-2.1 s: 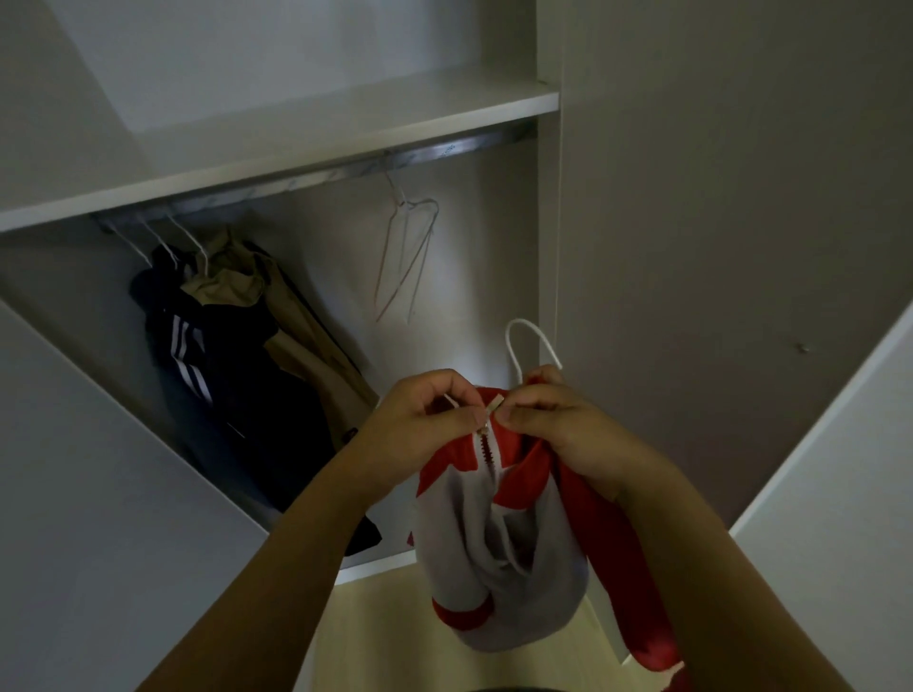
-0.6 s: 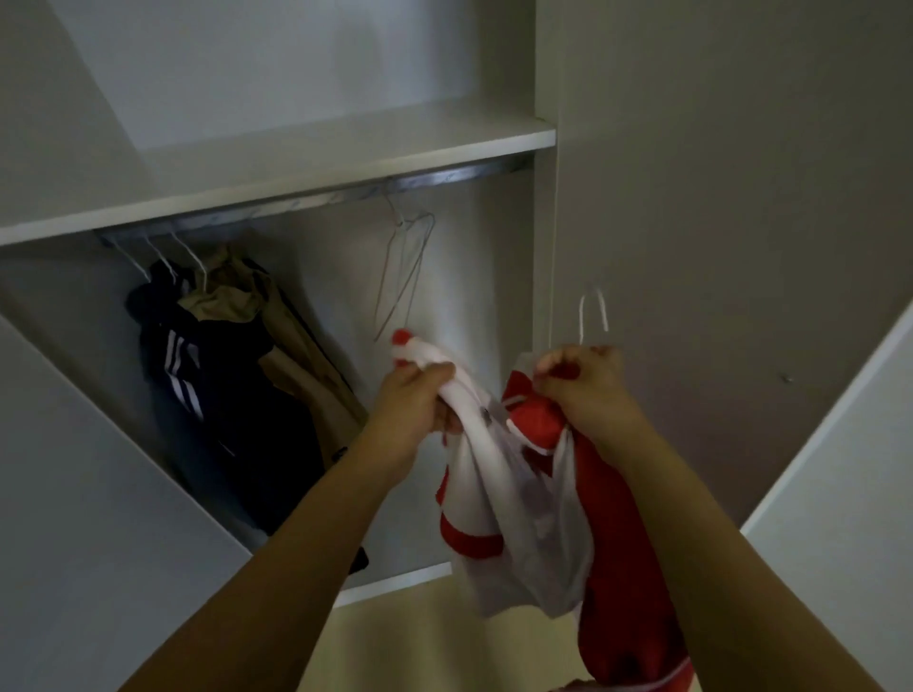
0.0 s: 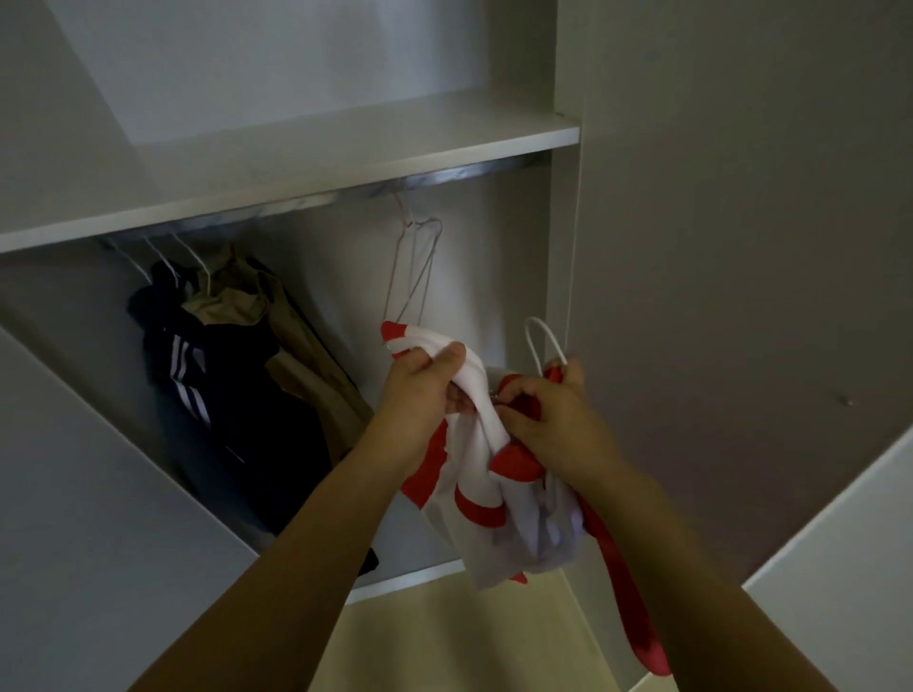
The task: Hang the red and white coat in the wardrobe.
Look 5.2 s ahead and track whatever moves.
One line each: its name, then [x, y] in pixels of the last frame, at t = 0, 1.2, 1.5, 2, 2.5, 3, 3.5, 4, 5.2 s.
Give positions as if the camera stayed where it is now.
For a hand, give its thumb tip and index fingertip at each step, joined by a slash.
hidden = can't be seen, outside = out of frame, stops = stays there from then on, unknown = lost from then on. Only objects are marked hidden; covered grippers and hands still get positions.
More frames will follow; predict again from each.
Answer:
red and white jacket: [511, 478] [317, 474] [329, 493] [355, 465] [354, 461] [348, 465] [309, 456] [309, 447] [341, 448]
white clothes hanger: [542, 371] [356, 319] [402, 309] [425, 250] [420, 245] [403, 265] [338, 288] [360, 293] [324, 287]
left hand: [459, 343]/[464, 350] [281, 365]/[283, 347] [302, 386]/[277, 412] [326, 376]/[336, 393] [328, 379]/[332, 396] [346, 352]/[344, 382] [321, 321]/[337, 310] [289, 306]/[306, 299] [295, 217]/[306, 252]
right hand: [492, 412]/[494, 407] [323, 359]/[310, 368] [372, 349]/[358, 353] [387, 295]/[372, 305] [389, 299]/[365, 302] [400, 290]/[373, 299] [342, 303]/[352, 278] [392, 314]/[393, 329] [434, 320]/[437, 325]

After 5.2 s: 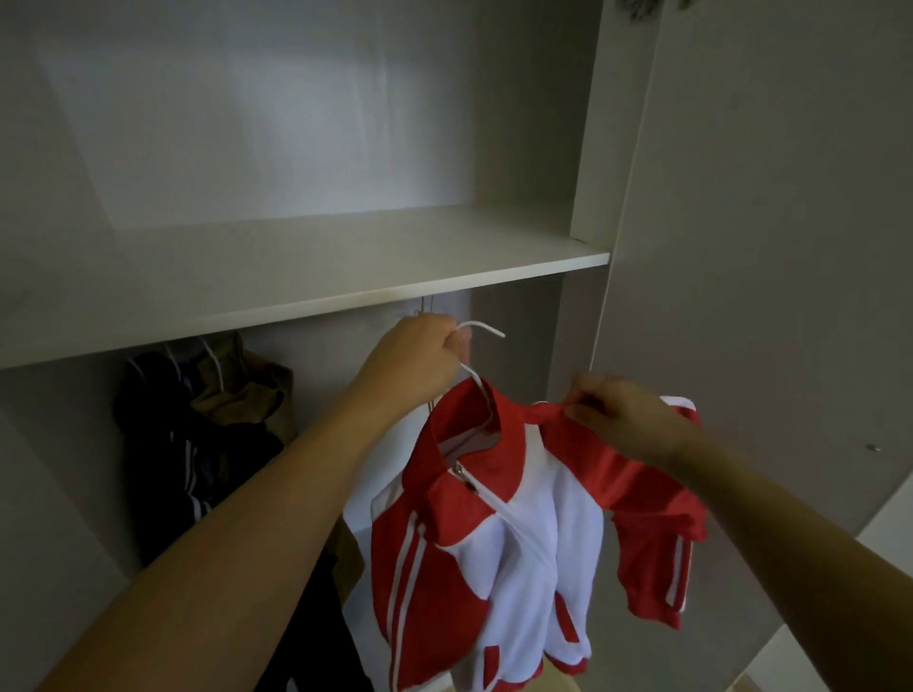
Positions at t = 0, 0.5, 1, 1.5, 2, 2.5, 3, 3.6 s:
red and white jacket: [511, 539] [505, 545] [499, 512] [514, 502] [529, 535] [527, 547] [507, 523] [534, 548]
white clothes hanger: [479, 385] [524, 366] [556, 308] [543, 329] [567, 336] [574, 351] [538, 338] [465, 392]
left hand: [457, 325]/[456, 354] [482, 311]/[483, 315] [405, 446]/[371, 414] [441, 413]/[412, 410] [442, 455]/[425, 408] [415, 388]/[411, 386] [515, 328]/[516, 337] [444, 312]/[438, 347]
right hand: [570, 410]/[573, 414] [521, 399]/[520, 396] [545, 353]/[541, 372] [544, 354]/[553, 390] [569, 364]/[586, 399] [576, 383]/[595, 417] [555, 402]/[554, 412] [587, 392]/[581, 398]

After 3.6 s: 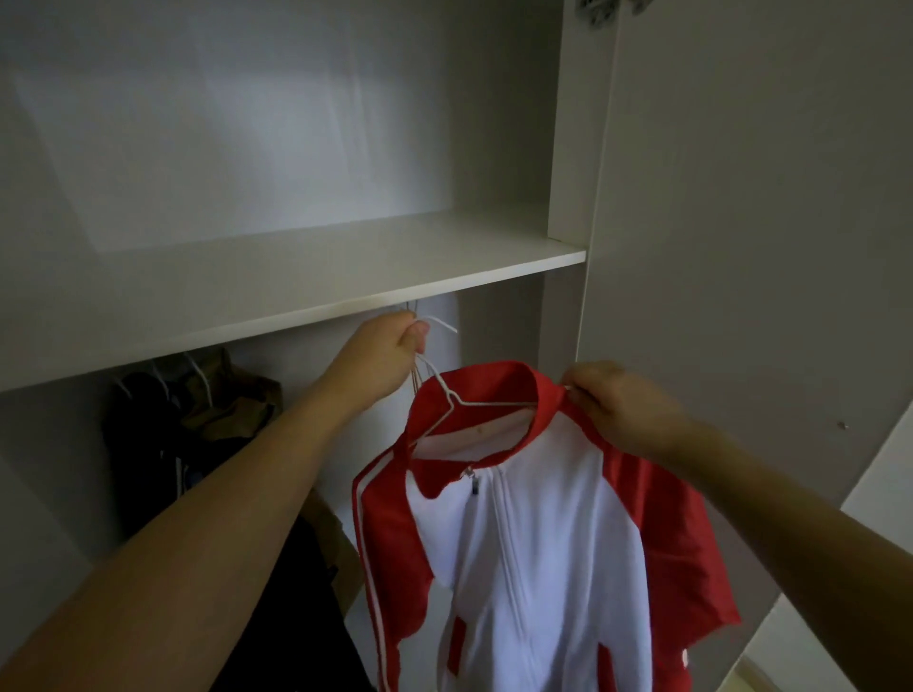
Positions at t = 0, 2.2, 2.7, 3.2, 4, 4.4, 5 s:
red and white jacket: [521, 542] [308, 518] [308, 463] [308, 480] [308, 480] hidden hidden
white clothes hanger: [448, 394] [240, 371] hidden hidden hidden hidden hidden
left hand: [422, 317]/[419, 351] [265, 445]/[268, 444] [269, 399]/[280, 391] [276, 447]/[268, 439] [615, 471]/[608, 443] outside unknown
right hand: [565, 387]/[561, 394] [310, 393]/[302, 387] [318, 383]/[313, 370] [331, 396]/[330, 379] [704, 531]/[701, 499] outside unknown

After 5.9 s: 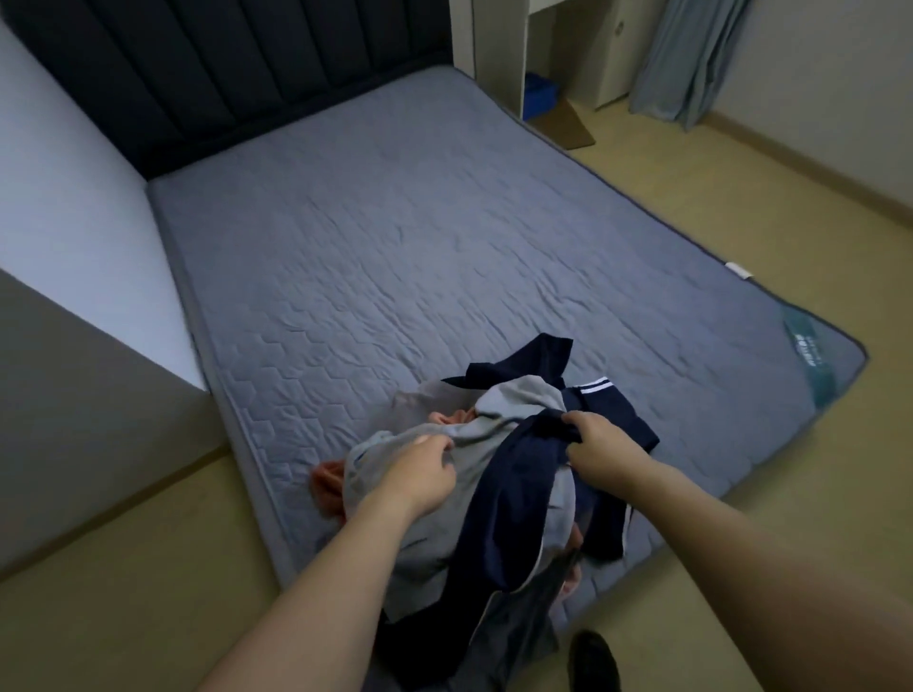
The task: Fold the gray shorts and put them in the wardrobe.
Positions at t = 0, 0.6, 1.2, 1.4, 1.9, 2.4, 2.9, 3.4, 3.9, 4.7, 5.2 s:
gray shorts: [435, 492] [448, 490] [589, 177] [754, 113] [844, 154] [741, 229] [647, 308] [725, 307] [796, 303] [679, 369] [674, 359]
left hand: [448, 461]/[450, 440] [436, 441]/[434, 446] [556, 39]/[557, 67] outside [885, 41]/[903, 47] [707, 180]/[694, 178] [680, 371]/[657, 347] [715, 326]/[707, 342] [698, 252]/[688, 264] [601, 332]/[596, 335] [584, 320]/[580, 331]
right hand: [576, 448]/[560, 414] [497, 431]/[488, 419] [641, 77]/[665, 96] outside [868, 61]/[901, 53] [755, 158]/[737, 150] [723, 333]/[699, 312] [787, 276]/[769, 277] [797, 180]/[811, 171] [674, 291]/[660, 291] [672, 270]/[671, 270]

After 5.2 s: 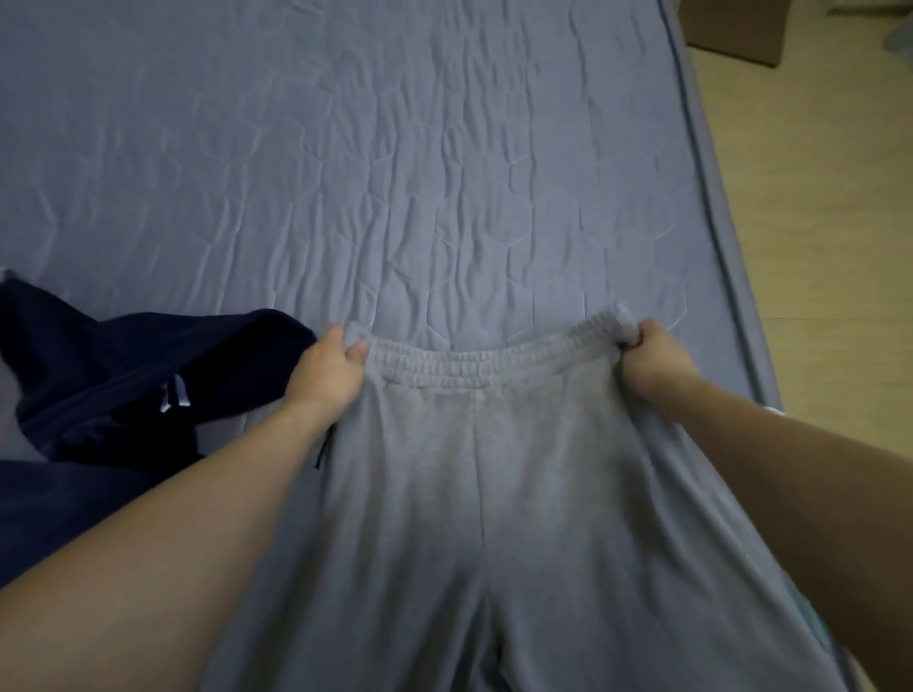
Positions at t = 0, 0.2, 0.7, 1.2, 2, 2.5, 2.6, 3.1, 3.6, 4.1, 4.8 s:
gray shorts: [492, 514] [504, 471] [503, 472] [509, 476] [516, 438] [505, 410] [506, 409] [502, 420] [514, 412] [525, 408] [509, 411]
left hand: [359, 337]/[344, 353] [367, 259]/[348, 267] [476, 656]/[460, 581] [523, 625]/[519, 594] [424, 468]/[416, 455] [361, 572]/[343, 465] [328, 578]/[340, 481] [313, 452]/[293, 411] [603, 483]/[547, 410] [536, 452]/[526, 439] [575, 463]/[564, 414]
right hand: [624, 350]/[626, 348] [648, 278]/[672, 259] [578, 566]/[599, 516] [727, 574]/[790, 548] [677, 437]/[675, 434] [462, 592]/[471, 500] [473, 537]/[484, 501] [626, 465]/[646, 436] [767, 419]/[742, 448] [776, 433]/[790, 419] [662, 385]/[667, 365]

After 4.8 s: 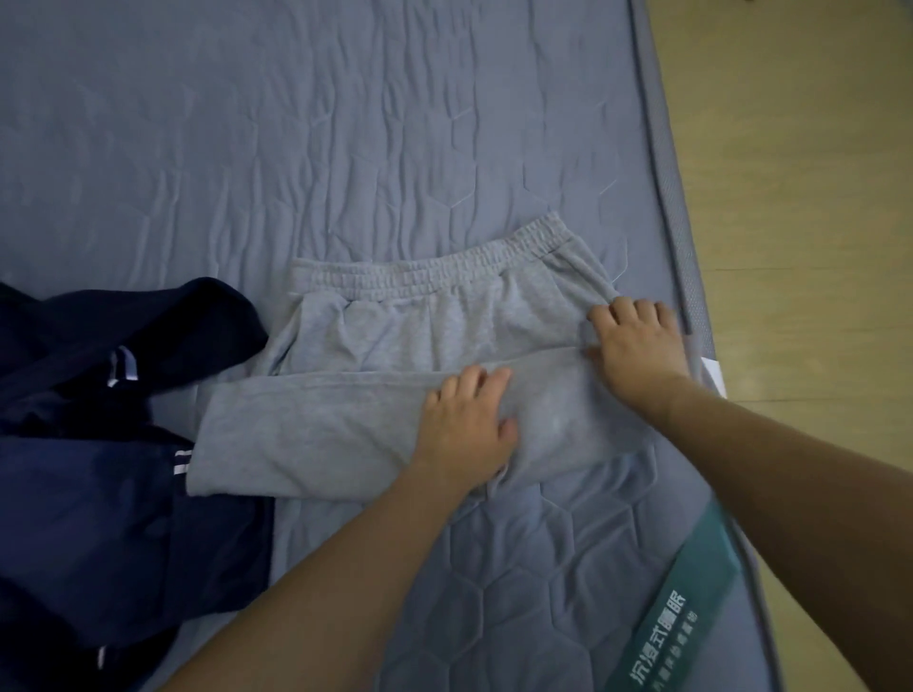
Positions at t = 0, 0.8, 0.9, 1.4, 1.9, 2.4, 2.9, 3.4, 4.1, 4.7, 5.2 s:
gray shorts: [449, 371] [466, 367] [465, 368] [512, 360] [583, 378] [579, 378] [567, 363] [550, 406] [510, 408] hidden hidden
left hand: [509, 418]/[501, 372] [313, 299]/[297, 300] [316, 303]/[300, 311] [360, 219]/[362, 224] [546, 276]/[502, 257] [542, 278]/[515, 235] [557, 240]/[505, 237] [501, 316]/[471, 326] [434, 322]/[422, 334] unknown
right hand: [595, 340]/[602, 320] [302, 502]/[305, 448] [312, 484]/[310, 448] [432, 450]/[412, 436] [685, 415]/[675, 418] [672, 391]/[677, 422] [679, 367]/[682, 407] [641, 360]/[605, 370] [591, 369]/[611, 378] unknown

